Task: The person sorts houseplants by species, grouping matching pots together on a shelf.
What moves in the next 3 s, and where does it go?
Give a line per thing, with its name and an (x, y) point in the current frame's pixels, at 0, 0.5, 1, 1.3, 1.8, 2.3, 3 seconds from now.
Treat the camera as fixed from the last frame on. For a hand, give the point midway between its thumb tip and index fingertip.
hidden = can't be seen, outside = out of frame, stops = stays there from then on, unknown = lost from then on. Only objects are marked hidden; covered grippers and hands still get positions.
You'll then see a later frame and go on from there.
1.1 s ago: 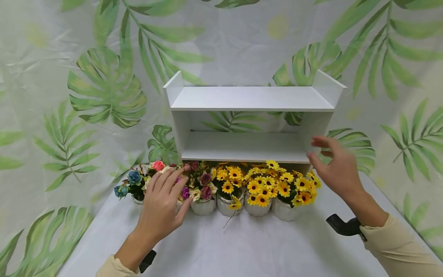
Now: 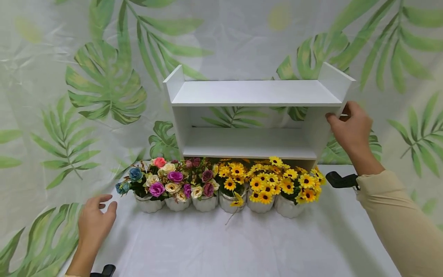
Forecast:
white pot of blue, coral and cream roses: (147, 186) (147, 186) (146, 187) (147, 187) (147, 186) (131, 186) (111, 152)
left hand: (118, 198) (134, 199) (150, 192) (151, 188) (154, 190) (138, 188) (119, 153)

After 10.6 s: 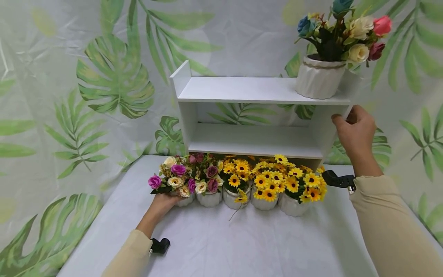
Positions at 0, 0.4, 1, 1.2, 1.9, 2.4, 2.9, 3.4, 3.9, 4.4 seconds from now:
white pot of magenta and cream roses: (178, 184) (158, 186) (136, 177) (136, 176) (152, 142) (179, 85) (222, 55) (246, 53) (259, 51) (269, 53)
left hand: (185, 186) (166, 187) (146, 176) (146, 175) (162, 140) (188, 97) (231, 65) (250, 62) (258, 65) (269, 65)

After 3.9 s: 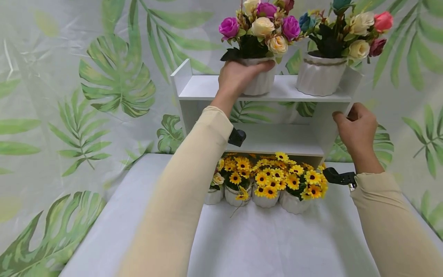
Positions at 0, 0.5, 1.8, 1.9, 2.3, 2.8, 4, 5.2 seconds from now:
white pot of magenta and cream roses: (259, 48) (269, 50) stops
white pot of burgundy and cream roses: (215, 185) (215, 185) (215, 185) (215, 185) (215, 185) (215, 185) (208, 178) (202, 184)
left hand: (258, 63) (269, 63) (257, 63) (250, 69) (217, 148) (207, 208) (210, 185) (211, 190)

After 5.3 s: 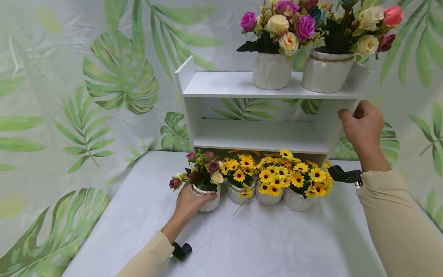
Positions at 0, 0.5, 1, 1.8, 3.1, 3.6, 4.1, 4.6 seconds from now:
white pot of burgundy and cream roses: (204, 183) (184, 180) (185, 167) (189, 99) (214, 34) (214, 45) (211, 49) (205, 46)
left hand: (212, 187) (191, 184) (191, 171) (196, 108) (224, 50) (222, 58) (218, 60) (215, 57)

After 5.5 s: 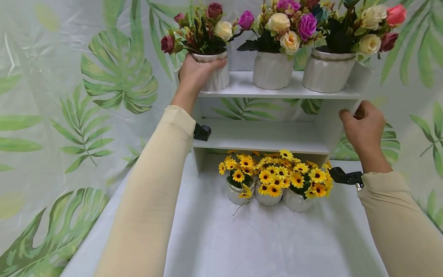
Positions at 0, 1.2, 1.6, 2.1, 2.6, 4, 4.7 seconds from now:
left hand: (218, 57) (211, 121) (216, 175) (224, 189) (237, 181) (239, 181) (235, 180)

